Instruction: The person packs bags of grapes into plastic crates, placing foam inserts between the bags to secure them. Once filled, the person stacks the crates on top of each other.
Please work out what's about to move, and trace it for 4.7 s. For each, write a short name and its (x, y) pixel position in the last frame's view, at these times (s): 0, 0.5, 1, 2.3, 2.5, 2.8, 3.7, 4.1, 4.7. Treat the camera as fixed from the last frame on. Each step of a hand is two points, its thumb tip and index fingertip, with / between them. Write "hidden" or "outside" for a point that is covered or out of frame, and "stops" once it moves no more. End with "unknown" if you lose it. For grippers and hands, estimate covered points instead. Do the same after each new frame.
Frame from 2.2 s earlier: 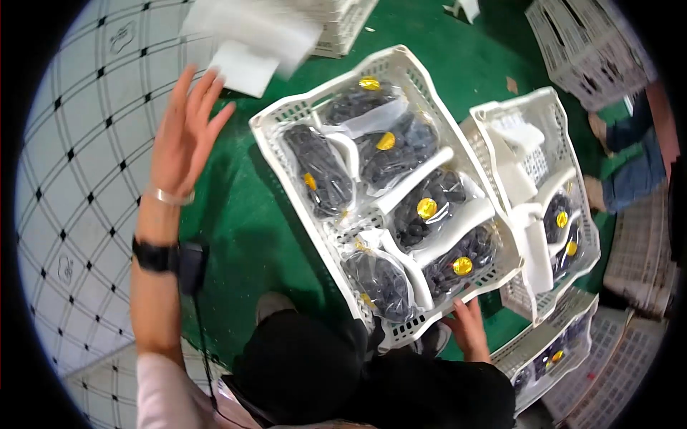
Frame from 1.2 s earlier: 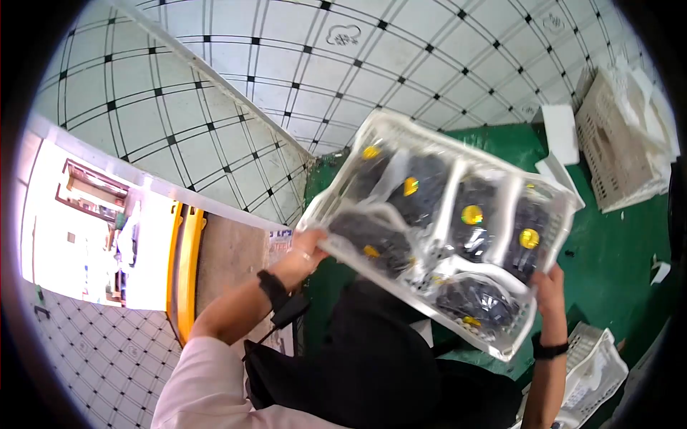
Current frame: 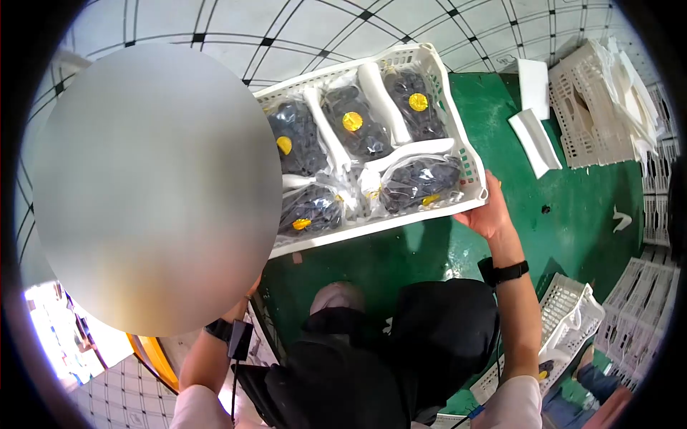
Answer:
white plastic crate of grapes: (349, 156) (348, 160) (461, 188) stops
left hand: (246, 250)/(252, 242) (256, 256)/(260, 251) (253, 229)/(261, 220) (563, 240)/(564, 224) (563, 304)/(566, 288) (599, 354)/(602, 325) (543, 291)/(546, 283) (499, 288)/(503, 283) (472, 285)/(478, 288)
right hand: (483, 174)/(461, 176) (488, 192)/(471, 186) (499, 260)/(485, 253) (512, 387)/(514, 380) (504, 392)/(507, 390) (544, 355)/(548, 352) (551, 323)/(552, 319) (548, 322)/(554, 318) (550, 339)/(555, 337)

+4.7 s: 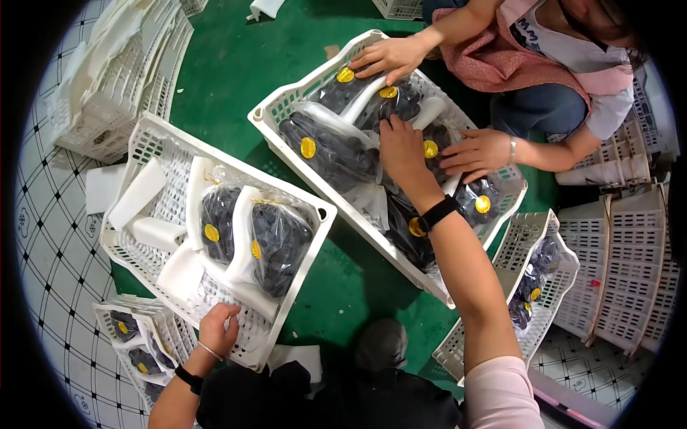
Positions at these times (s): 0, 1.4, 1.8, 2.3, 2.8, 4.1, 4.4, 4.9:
right hand: (386, 142)/(385, 129) (446, 221)/(451, 210) (444, 261)/(445, 247) (467, 217)/(475, 215) (476, 202)/(480, 200) (488, 216)/(492, 201) (485, 221)/(493, 201) (442, 260)/(443, 243)

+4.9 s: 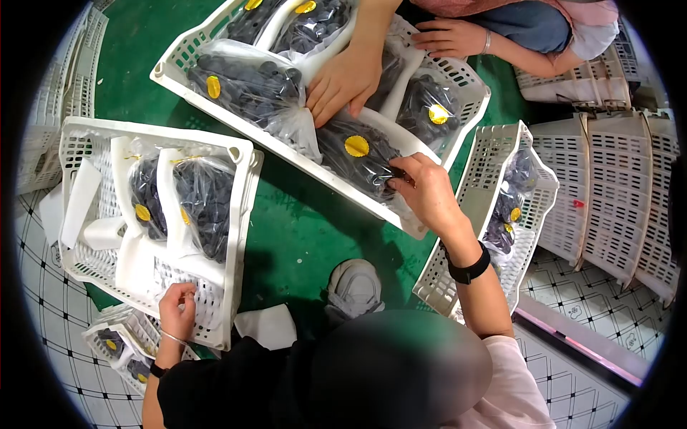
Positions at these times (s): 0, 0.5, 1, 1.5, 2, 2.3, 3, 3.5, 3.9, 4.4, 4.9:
bag of dark grapes: (357, 157) (357, 157) (357, 157) (357, 157) (357, 157) (359, 154) (391, 167) (382, 195) (403, 180) (402, 184) (445, 189)
left hand: (188, 295)/(191, 290) (187, 294)/(191, 289) (187, 294)/(191, 289) (188, 293)/(191, 289) (149, 287)/(152, 279) unknown
right hand: (397, 183)/(395, 162) (385, 195)/(370, 180) (364, 141)/(361, 130) (344, 148)/(342, 134) (390, 178)/(400, 156) (392, 157)/(397, 155) (486, 190)/(496, 181) (449, 202)/(461, 174) (424, 166)/(435, 118) (473, 204)/(439, 137) (468, 212)/(431, 164)

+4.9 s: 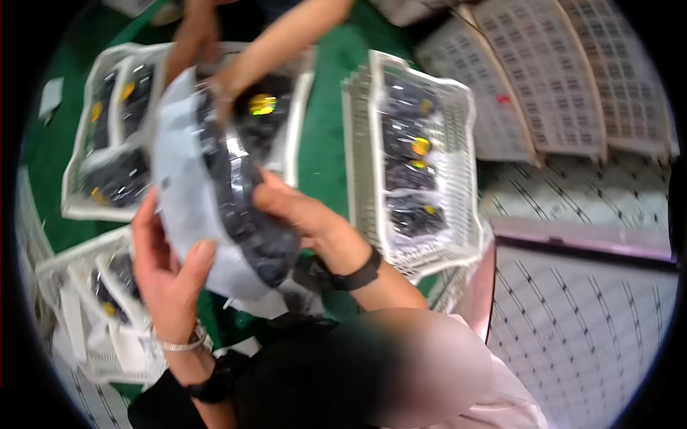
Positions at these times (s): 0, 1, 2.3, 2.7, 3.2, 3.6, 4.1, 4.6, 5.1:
bag of dark grapes: (225, 193) (450, 132) (437, 122) stops
bag of dark grapes: (127, 273) (127, 273) (127, 273) (127, 273) (136, 268) (137, 271) (95, 288) (229, 177) (211, 183)
left hand: (204, 245)/(160, 188) (117, 229)/(122, 205) (132, 262)/(131, 251) (129, 273)/(127, 263) (150, 293)/(121, 293) (147, 279)/(112, 278) (81, 302)/(67, 259) (205, 198)/(229, 154) (169, 194)/(157, 161)
right hand: (254, 202)/(236, 167) (446, 134)/(468, 128) (135, 107)/(137, 103) (111, 91)/(111, 81) (109, 103)/(108, 91) (225, 184)/(222, 163) (229, 169)/(224, 147) (234, 136)/(232, 131) (252, 184)/(231, 155)

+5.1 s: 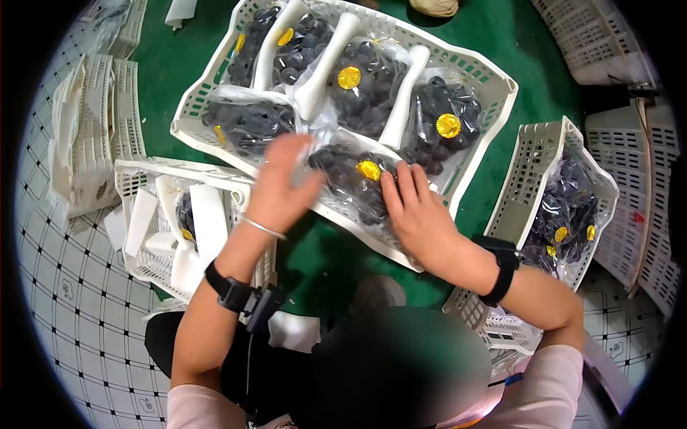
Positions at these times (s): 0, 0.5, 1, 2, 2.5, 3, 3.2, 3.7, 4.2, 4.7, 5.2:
white plastic crate of grapes: (346, 118) (339, 119) (327, 99) (184, 385) (197, 387) (167, 389) (169, 387) (160, 384) (156, 353) stops
bag of dark grapes: (360, 182) (178, 373) (178, 373) (178, 373) (178, 373) (178, 373) (178, 373) (178, 373) (178, 373) hidden hidden
left hand: (310, 180)/(309, 140) (200, 134)/(206, 138) (163, 121)/(158, 135) outside outside outside/(233, 428) stops
right hand: (404, 209)/(396, 171) (445, 182)/(446, 165) (474, 191)/(472, 175) (131, 370)/(128, 363) (148, 343)/(147, 340) (143, 341)/(143, 338) (145, 338)/(145, 332) (146, 336)/(146, 330) unknown

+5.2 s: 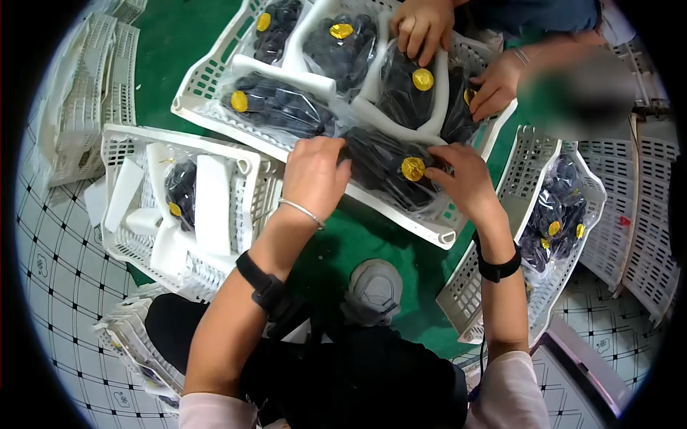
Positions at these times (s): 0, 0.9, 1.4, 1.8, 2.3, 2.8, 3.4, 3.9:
bag of dark grapes: (277, 107) (277, 107) (277, 107) (277, 107) (277, 107) (277, 107) (277, 107) (262, 105)
left hand: (343, 162)/(340, 143) (346, 157)/(345, 144) (341, 168)/(343, 146) (316, 194)/(320, 174) (304, 198)/(308, 177) (258, 205)/(243, 186) stops
right hand: (433, 172)/(435, 155) (387, 155)/(388, 147) (395, 144)/(400, 136) (450, 184)/(448, 157) (449, 185)/(444, 158) (304, 123)/(300, 108) (268, 102)/(263, 88) (245, 106)/(243, 96)

